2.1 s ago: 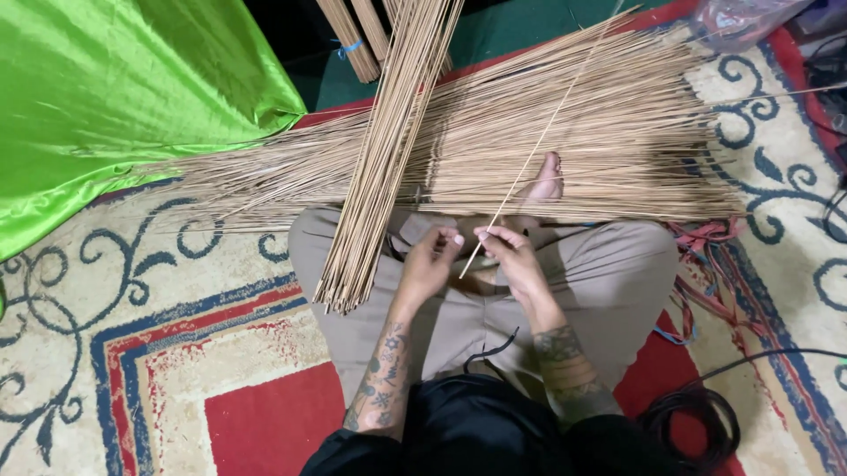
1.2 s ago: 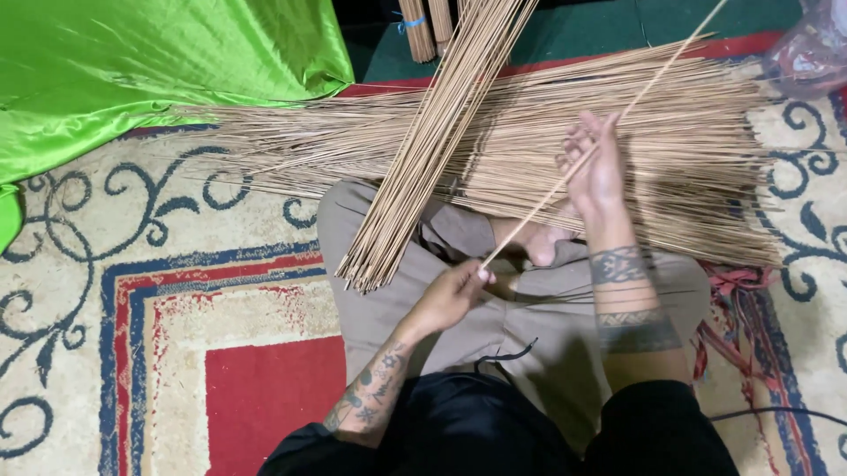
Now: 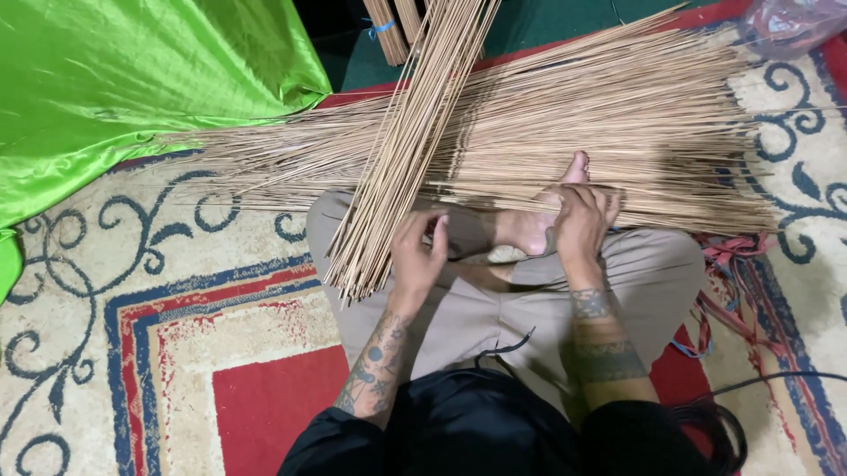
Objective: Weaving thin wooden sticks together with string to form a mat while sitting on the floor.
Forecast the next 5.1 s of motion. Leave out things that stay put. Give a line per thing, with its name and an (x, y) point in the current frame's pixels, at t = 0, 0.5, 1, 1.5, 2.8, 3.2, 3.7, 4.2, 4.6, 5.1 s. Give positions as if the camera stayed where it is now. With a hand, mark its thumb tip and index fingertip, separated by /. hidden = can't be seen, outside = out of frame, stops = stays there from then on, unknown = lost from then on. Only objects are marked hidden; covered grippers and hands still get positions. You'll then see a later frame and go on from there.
thin wooden stick: (589, 193) (653, 237) (644, 243) (631, 282) (532, 215) (498, 206) (464, 211) (434, 206) (408, 204) (391, 211)
left hand: (447, 218)/(447, 212) (461, 188)/(459, 189) (477, 203)/(478, 202) (517, 217)/(534, 217) (487, 211)/(491, 197) (426, 194)/(438, 193) (463, 206)/(466, 194) (439, 200)/(444, 204) (475, 209)/(479, 208) (474, 212)/(475, 207)
right hand: (562, 195)/(553, 190) (619, 226)/(603, 217) (637, 232)/(643, 222) (592, 252)/(576, 244) (542, 208)/(523, 207) (576, 208)/(561, 204) (550, 213)/(541, 207) (569, 211)/(557, 206) (551, 214)/(536, 209) (544, 218)/(540, 215)

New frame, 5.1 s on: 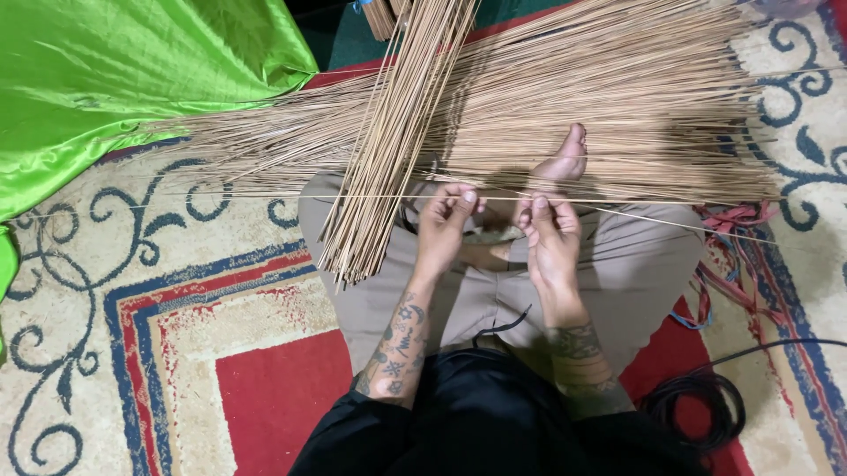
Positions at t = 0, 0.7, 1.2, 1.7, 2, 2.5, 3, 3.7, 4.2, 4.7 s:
thin wooden stick: (384, 197) (355, 194) (372, 163) (336, 172) (325, 178) (310, 187) (311, 184) (493, 90) (542, 113) (525, 99)
left hand: (468, 195)/(469, 189) (482, 201)/(485, 196) (511, 193)/(511, 190) (486, 202)/(487, 194) (486, 199)/(491, 198) (477, 195)/(492, 200) (462, 193)/(475, 192) (506, 164)/(504, 155) (521, 215)/(518, 207) (483, 212)/(483, 208)
right hand: (540, 198)/(536, 195) (537, 198)/(526, 194) (548, 197)/(538, 189) (561, 197)/(545, 194) (544, 199)/(528, 195) (534, 201)/(523, 194) (546, 199)/(544, 193) (500, 232)/(497, 226) (533, 172)/(525, 162) (503, 166)/(493, 163)

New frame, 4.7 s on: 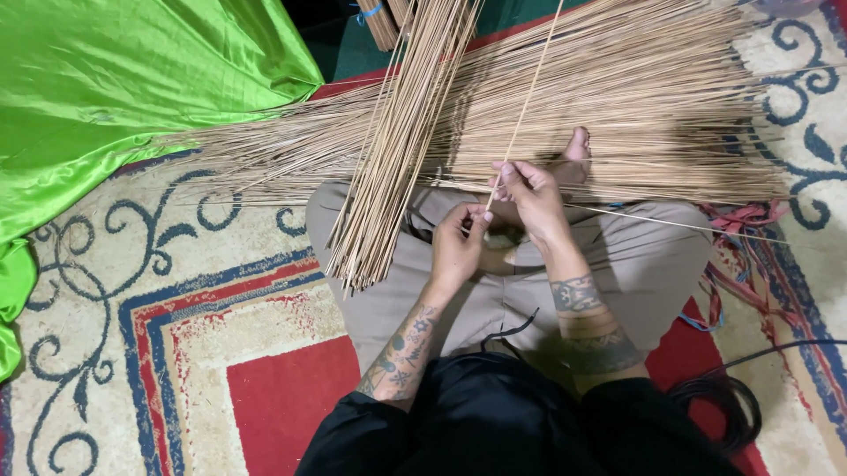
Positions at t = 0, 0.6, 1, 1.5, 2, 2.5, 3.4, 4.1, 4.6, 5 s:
thin wooden stick: (619, 216) (619, 216) (614, 185) (634, 193) (568, 183) (520, 188) (492, 200) (433, 196) (394, 181) (369, 180)
left hand: (486, 214)/(486, 210) (373, 178)/(367, 173) (465, 192)/(462, 189) (499, 165)/(503, 155) (489, 181)/(492, 187) (454, 179)/(460, 178) (487, 205)/(486, 183) (474, 194)/(485, 194) (459, 198)/(457, 177) (424, 183)/(433, 179)
right hand: (505, 168)/(496, 164) (509, 201)/(512, 183) (605, 182)/(619, 182) (701, 216)/(723, 228) (615, 185)/(637, 200) (596, 188)/(584, 183) (551, 197)/(540, 191) (545, 198)/(534, 191) (558, 195)/(554, 188) (581, 193)/(589, 189)

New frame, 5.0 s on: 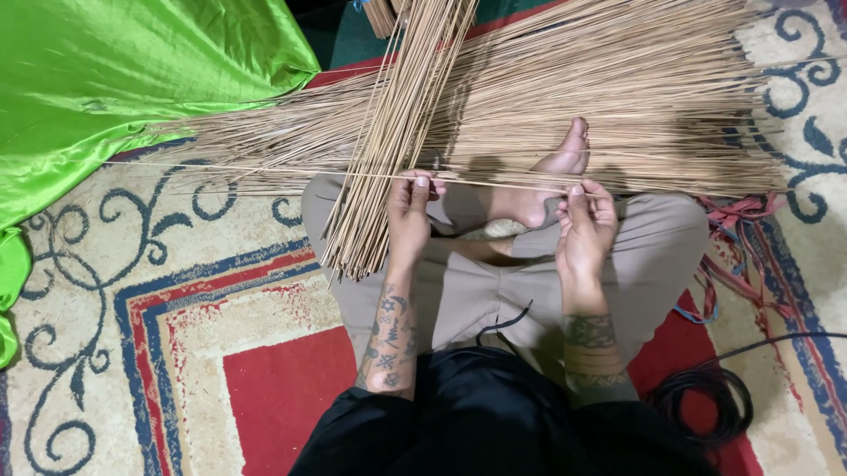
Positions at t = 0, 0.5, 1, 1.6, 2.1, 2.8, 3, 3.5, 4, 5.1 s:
thin wooden stick: (364, 175) (439, 115) (523, 83) (474, 64) hidden hidden hidden hidden hidden hidden
thin wooden stick: hidden hidden hidden hidden hidden (715, 199) (678, 156) (551, 173) (475, 186) (414, 180)
left hand: (421, 178)/(430, 174) (451, 122)/(453, 119) (512, 142)/(512, 137) (402, 160)/(405, 159) (379, 147)/(369, 137) (471, 196)/(473, 188) (478, 188)/(480, 176) (443, 156)/(453, 145) (472, 176)/(476, 159) (430, 170)/(436, 164)
right hand: (580, 186)/(588, 182) (520, 224)/(522, 214) (538, 145)/(528, 132) (490, 151)/(487, 145) (503, 174)/(497, 164) (720, 211)/(730, 202) (775, 230)/(792, 219) (654, 190)/(675, 174) (553, 179)/(565, 164) (565, 178)/(567, 167)

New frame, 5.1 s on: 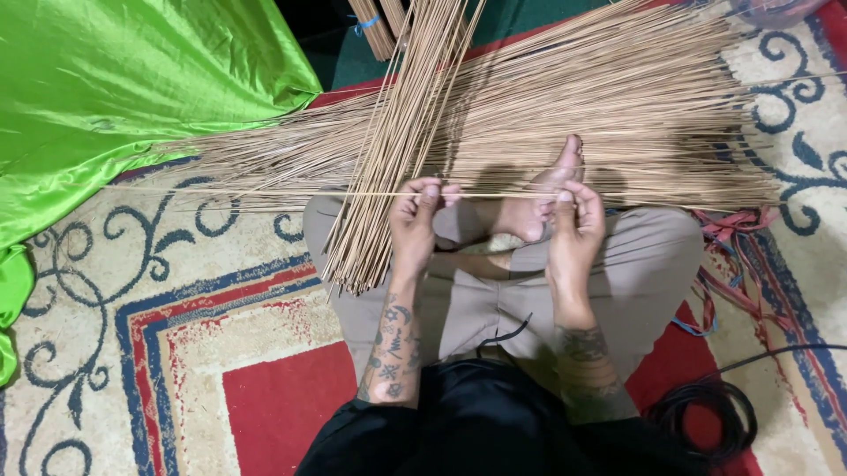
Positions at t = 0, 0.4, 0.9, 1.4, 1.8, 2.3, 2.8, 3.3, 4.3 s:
thin wooden stick: (417, 194) (383, 199) (343, 185) (632, 93) (521, 101) (413, 115) hidden hidden hidden
thin wooden stick: hidden hidden hidden hidden hidden hidden (563, 194) (710, 215) (515, 197)
left hand: (432, 186)/(439, 180) (464, 195)/(461, 185) (407, 179)/(408, 174) (437, 182)/(438, 170) (467, 225)/(476, 229) (368, 217)/(368, 211) (423, 212)/(414, 203) (476, 218)/(478, 210) (482, 197)/(489, 193)
right hand: (565, 194)/(566, 183) (539, 198)/(545, 186) (577, 195)/(583, 177) (580, 205)/(575, 193) (473, 203)/(474, 196) (495, 193)/(496, 187) (525, 182)/(532, 169) (734, 220)/(745, 210) (550, 190)/(557, 183)

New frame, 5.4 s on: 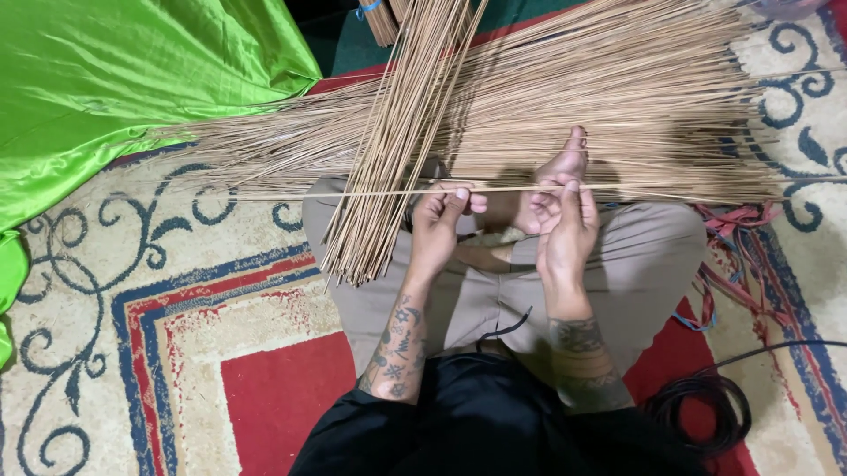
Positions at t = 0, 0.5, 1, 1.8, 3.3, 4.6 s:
thin wooden stick: (443, 192) (406, 195) (373, 203) (365, 197) (354, 216) (416, 101)
left hand: (462, 192)/(474, 188) (459, 190)/(470, 188) (473, 197)/(477, 190) (457, 192)/(456, 187) (488, 201)/(477, 206) (394, 192)/(395, 189)
right hand: (572, 185)/(560, 179) (561, 186)/(550, 179) (540, 192)/(534, 183) (534, 194)/(527, 188) (513, 200)/(506, 196) (493, 179)/(490, 168)

